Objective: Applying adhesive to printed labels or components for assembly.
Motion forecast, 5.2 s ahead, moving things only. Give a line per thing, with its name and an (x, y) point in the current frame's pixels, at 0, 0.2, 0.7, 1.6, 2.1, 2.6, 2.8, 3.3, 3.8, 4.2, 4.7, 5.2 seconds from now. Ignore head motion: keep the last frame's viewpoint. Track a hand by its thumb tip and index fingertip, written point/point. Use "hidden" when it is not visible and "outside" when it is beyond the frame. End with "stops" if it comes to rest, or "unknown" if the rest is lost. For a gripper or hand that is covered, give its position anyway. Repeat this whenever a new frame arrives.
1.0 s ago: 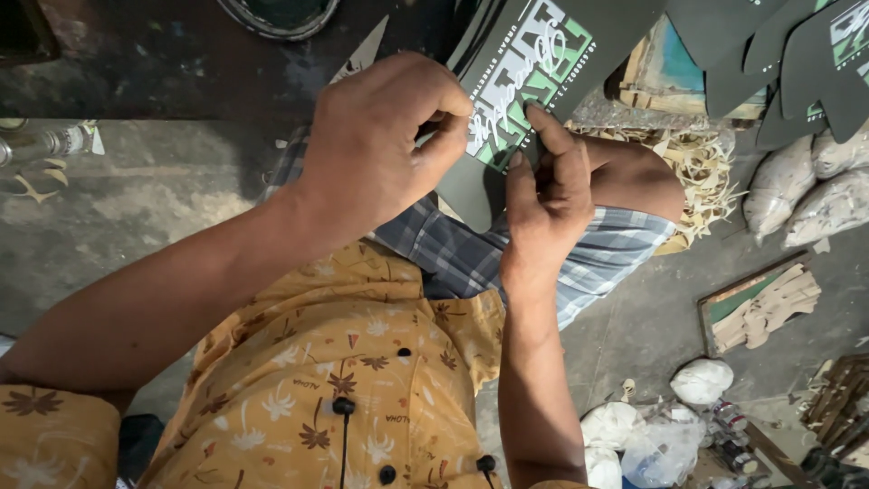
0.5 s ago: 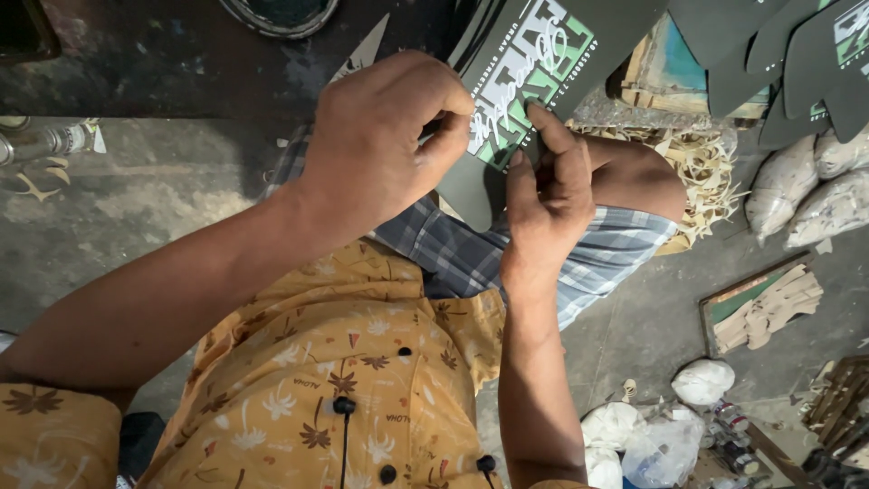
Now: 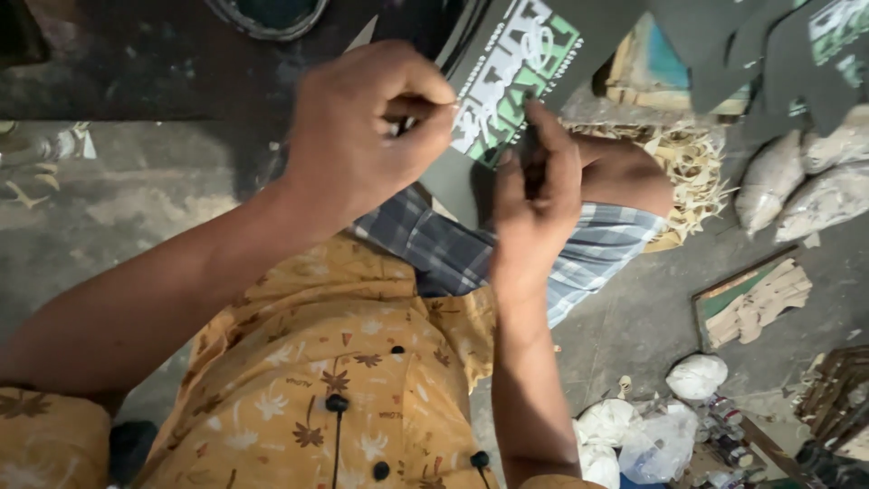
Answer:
thin applicator stick: (455, 105) (424, 94) (412, 95) (405, 96) (459, 112) (479, 117) (480, 116) (480, 117) (479, 116) (480, 116) (481, 123) (477, 133)
dark green printed panel: (513, 82) (517, 102) outside hidden hidden hidden hidden hidden hidden hidden hidden hidden
dark green printed panel: hidden (449, 132) (449, 132) (716, 14) outside hidden hidden hidden hidden hidden hidden hidden
left hand: (448, 103)/(433, 104) (410, 98)/(398, 91) (399, 96)/(391, 86) (389, 104)/(382, 95) (449, 113)/(436, 112) (468, 114)/(456, 115) (466, 114)/(456, 116) (465, 112)/(456, 117) (467, 112)/(454, 118) (466, 114)/(456, 122) (474, 119)/(462, 125) (469, 122)/(454, 128)
right hand: (510, 161)/(539, 110) (578, 164)/(625, 109) (806, 68)/(816, 28) (669, 110)/(736, 71) (506, 153)/(542, 99) (497, 156)/(543, 95) (497, 156)/(545, 96) (498, 154)/(544, 95) (498, 154)/(545, 94) (508, 154)/(548, 95) (520, 158)/(545, 97) (519, 158)/(546, 98)

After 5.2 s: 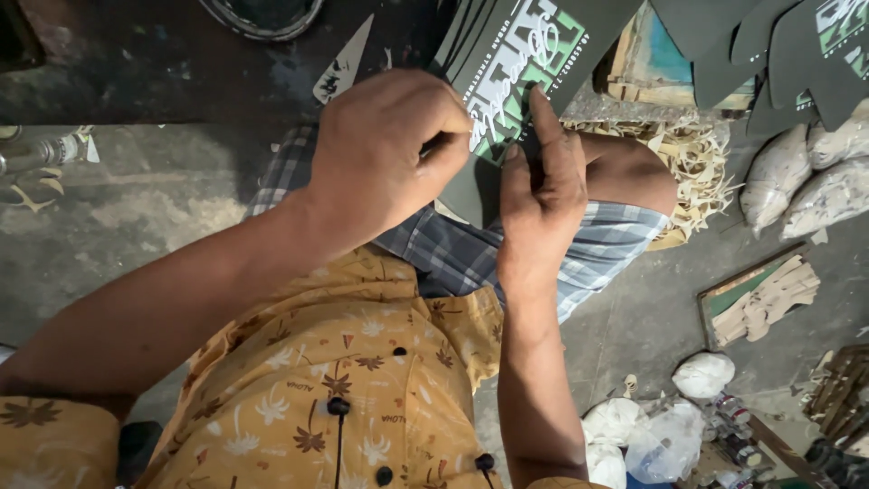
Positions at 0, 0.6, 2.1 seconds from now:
thin applicator stick: (472, 130) outside (459, 100)
left hand: (464, 119)/(449, 125) outside (452, 104)/(439, 106)
right hand: (516, 156)/(543, 94) (506, 170)/(536, 113) (486, 157)/(525, 95)

